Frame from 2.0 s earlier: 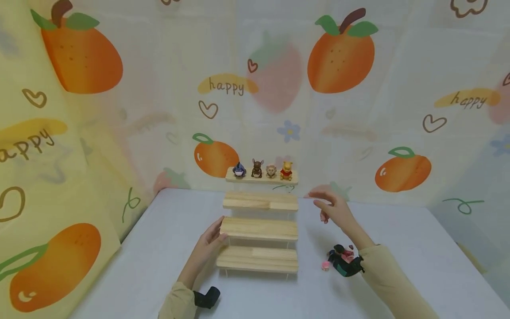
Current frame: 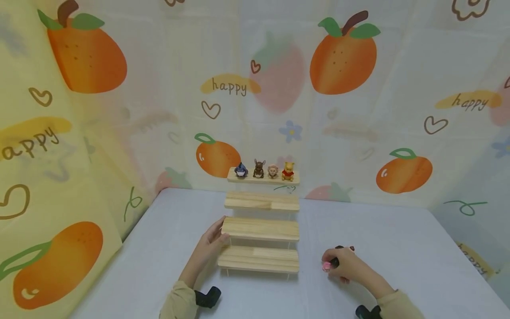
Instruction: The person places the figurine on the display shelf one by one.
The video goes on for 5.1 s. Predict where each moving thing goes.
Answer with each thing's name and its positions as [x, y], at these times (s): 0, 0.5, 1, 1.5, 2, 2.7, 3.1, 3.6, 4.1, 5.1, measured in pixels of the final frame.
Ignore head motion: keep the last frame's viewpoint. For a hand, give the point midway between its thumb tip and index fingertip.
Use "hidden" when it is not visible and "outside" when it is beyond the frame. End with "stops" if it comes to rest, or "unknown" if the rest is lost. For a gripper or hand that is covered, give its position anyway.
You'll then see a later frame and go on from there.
small pink pig figurine: [327, 266] [325, 264] [322, 262] [318, 237] [312, 218] [291, 211] [282, 206] [264, 204] [248, 197] [239, 195]
right hand: [319, 267] [317, 264] [315, 260] [313, 236] [306, 218] [285, 209] [276, 205] [258, 201] [242, 196] [232, 195]

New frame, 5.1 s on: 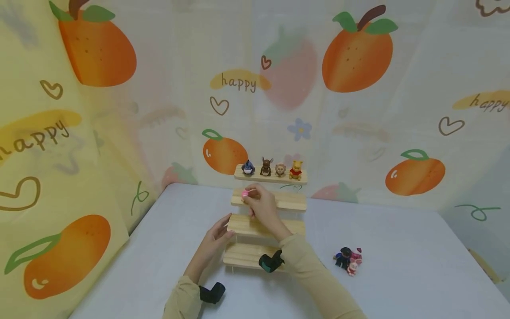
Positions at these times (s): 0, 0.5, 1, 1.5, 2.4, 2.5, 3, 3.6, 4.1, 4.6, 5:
right hand: [239, 193] [238, 192] [240, 195] [258, 205] [304, 225] [312, 227] [341, 244] [349, 259] [346, 261] [345, 260] [344, 255]

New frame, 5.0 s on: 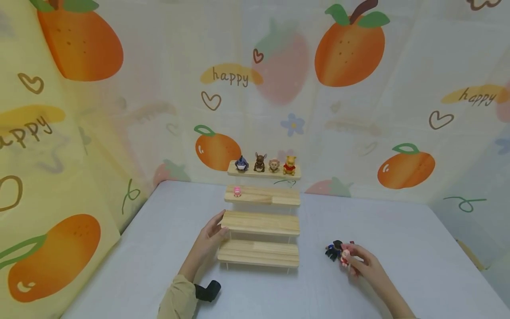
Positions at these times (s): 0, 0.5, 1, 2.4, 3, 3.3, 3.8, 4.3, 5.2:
Piglet figurine in red: [345, 257] [334, 238] [316, 222] [270, 195] [260, 192] [255, 191] [251, 189] stops
right hand: [338, 249] [327, 232] [308, 216] [264, 189] [253, 186] [250, 186] [247, 185] [247, 185] [255, 190]

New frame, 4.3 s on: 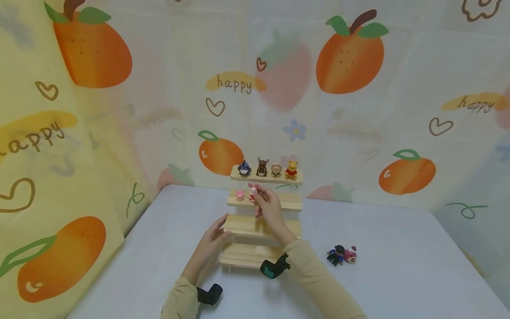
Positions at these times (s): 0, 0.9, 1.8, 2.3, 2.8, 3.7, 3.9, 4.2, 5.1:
black and blue toy person: [336, 256] [336, 256] [336, 256] [336, 256] [336, 254] [335, 255] [335, 253] [333, 244] [318, 206]
right hand: [250, 189] [257, 193] [300, 207] [331, 225] [331, 248] [330, 246] [330, 244] [328, 237] [315, 197]

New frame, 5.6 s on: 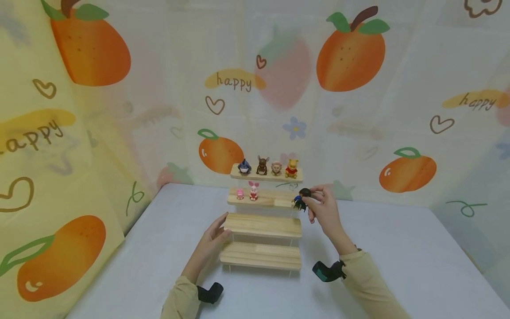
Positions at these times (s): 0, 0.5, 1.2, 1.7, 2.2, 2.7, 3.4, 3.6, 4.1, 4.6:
black and blue toy person: [301, 199] [281, 194] [269, 192] stops
right hand: [300, 193] [279, 186] [268, 185] [265, 185] [272, 192] [286, 199] [324, 210] [335, 218] [346, 235] [346, 241]

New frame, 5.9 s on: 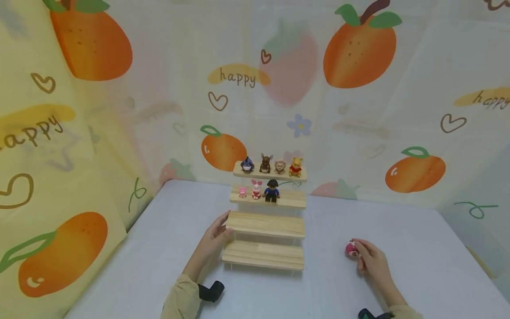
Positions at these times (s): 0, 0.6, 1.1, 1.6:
magenta bear figurine: [352, 250] [344, 226] [324, 197] [298, 194]
right hand: [348, 239] [338, 218] [317, 192] [293, 186]

